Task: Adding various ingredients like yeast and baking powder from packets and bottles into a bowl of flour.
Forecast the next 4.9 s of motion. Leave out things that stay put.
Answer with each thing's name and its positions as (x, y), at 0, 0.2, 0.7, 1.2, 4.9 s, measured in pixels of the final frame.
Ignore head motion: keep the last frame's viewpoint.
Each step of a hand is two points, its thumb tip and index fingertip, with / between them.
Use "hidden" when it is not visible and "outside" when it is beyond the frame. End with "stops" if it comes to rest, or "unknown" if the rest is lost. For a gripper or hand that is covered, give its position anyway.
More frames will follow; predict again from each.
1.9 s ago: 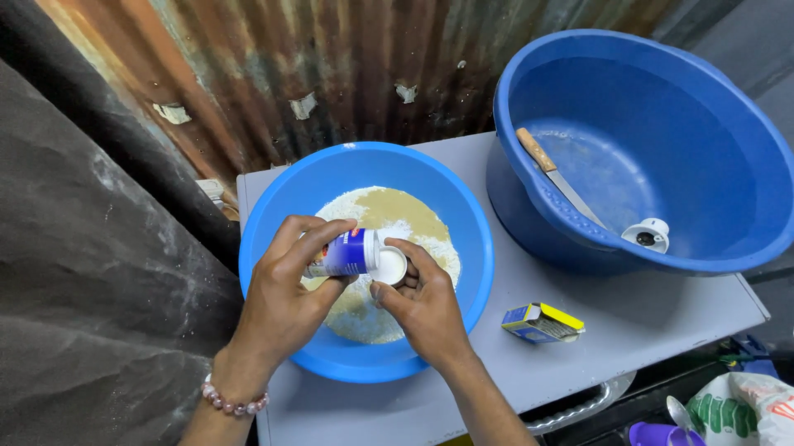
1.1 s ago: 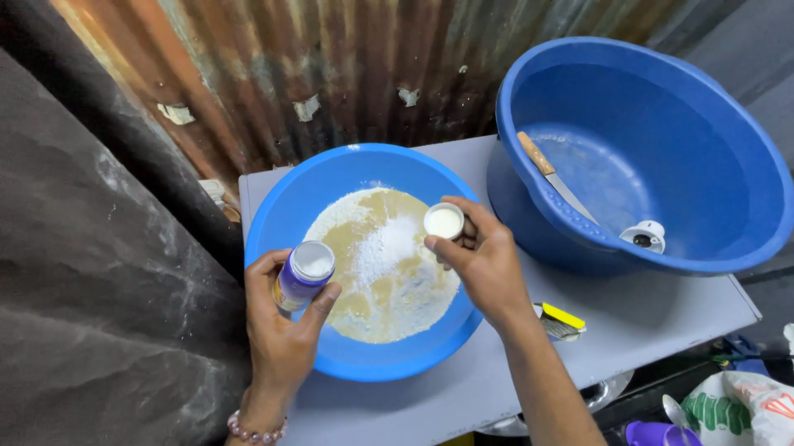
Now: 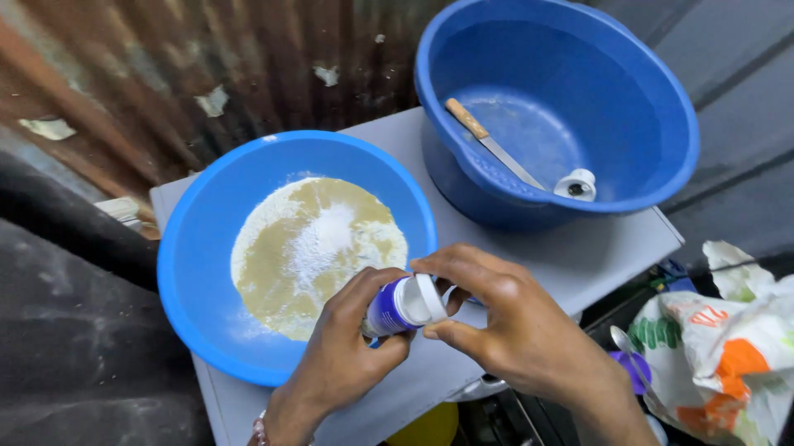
small purple-labelled white powder jar: (391, 308) (453, 348) outside outside hidden
round white jar lid: (429, 299) (492, 347) outside outside hidden
left hand: (401, 332)/(415, 288) (471, 376)/(483, 328) outside outside outside
right hand: (420, 334)/(407, 272) (477, 383)/(467, 319) outside outside outside

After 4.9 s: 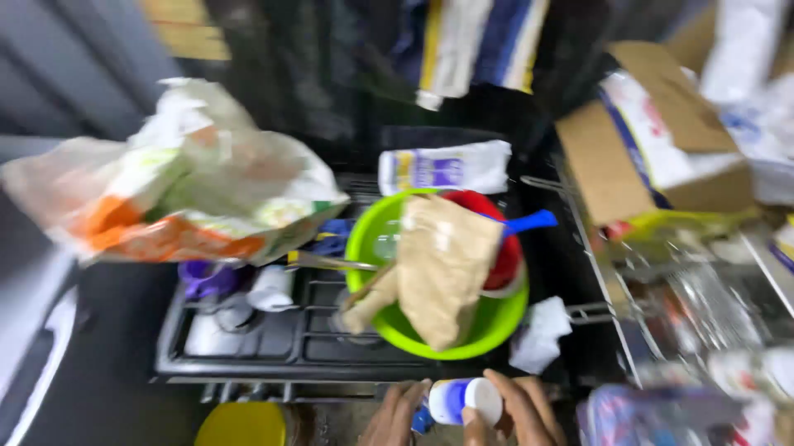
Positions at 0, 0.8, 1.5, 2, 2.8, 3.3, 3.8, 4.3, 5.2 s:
small blue-labelled white powder jar: (455, 401) outside outside outside outside outside outside outside outside
round white jar lid: (484, 401) outside outside outside outside outside outside outside outside
left hand: (423, 428)/(430, 381) outside outside outside outside outside outside outside outside
right hand: (475, 410)/(480, 379) outside outside outside outside outside outside outside outside

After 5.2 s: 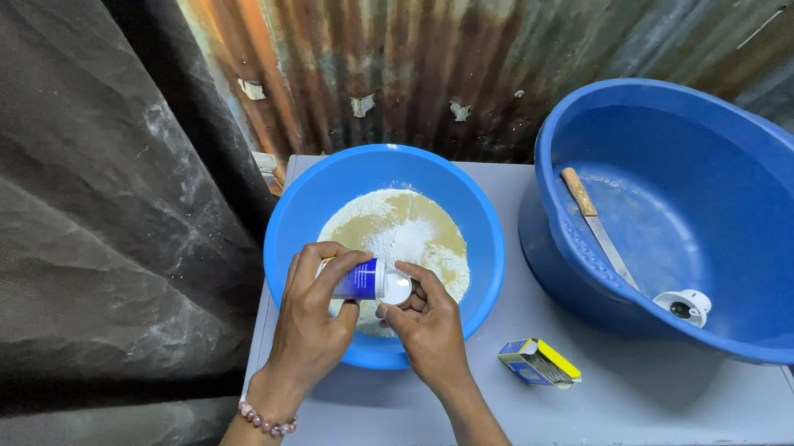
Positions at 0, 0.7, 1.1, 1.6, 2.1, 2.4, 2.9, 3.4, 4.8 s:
small blue-labelled white powder jar: (354, 279) (355, 280) (356, 272) (345, 271) (328, 278) (331, 277) (339, 281) (414, 329) outside
round white jar lid: (396, 287) (396, 286) (394, 287) (394, 286) (415, 234) (444, 206) (443, 257) (474, 319) outside
left hand: (340, 302)/(367, 256) (335, 303)/(370, 259) (353, 294)/(358, 247) (364, 286)/(345, 249) (356, 288)/(316, 261) (359, 287)/(318, 260) (363, 292)/(327, 261) (444, 352)/(432, 310) outside
right hand: (380, 307)/(393, 265) (381, 306)/(394, 264) (380, 306)/(393, 265) (380, 308)/(396, 265) (415, 257)/(413, 214) (436, 231)/(440, 184) (453, 279)/(432, 243) (469, 345)/(445, 275) outside

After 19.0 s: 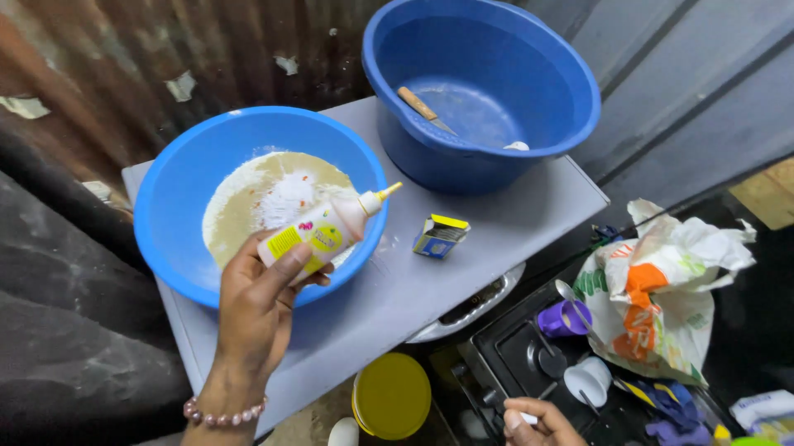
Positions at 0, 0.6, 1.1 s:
white squeeze bottle with yellow label and nozzle: (316, 235) outside outside
left hand: (304, 251)/(299, 238) outside outside

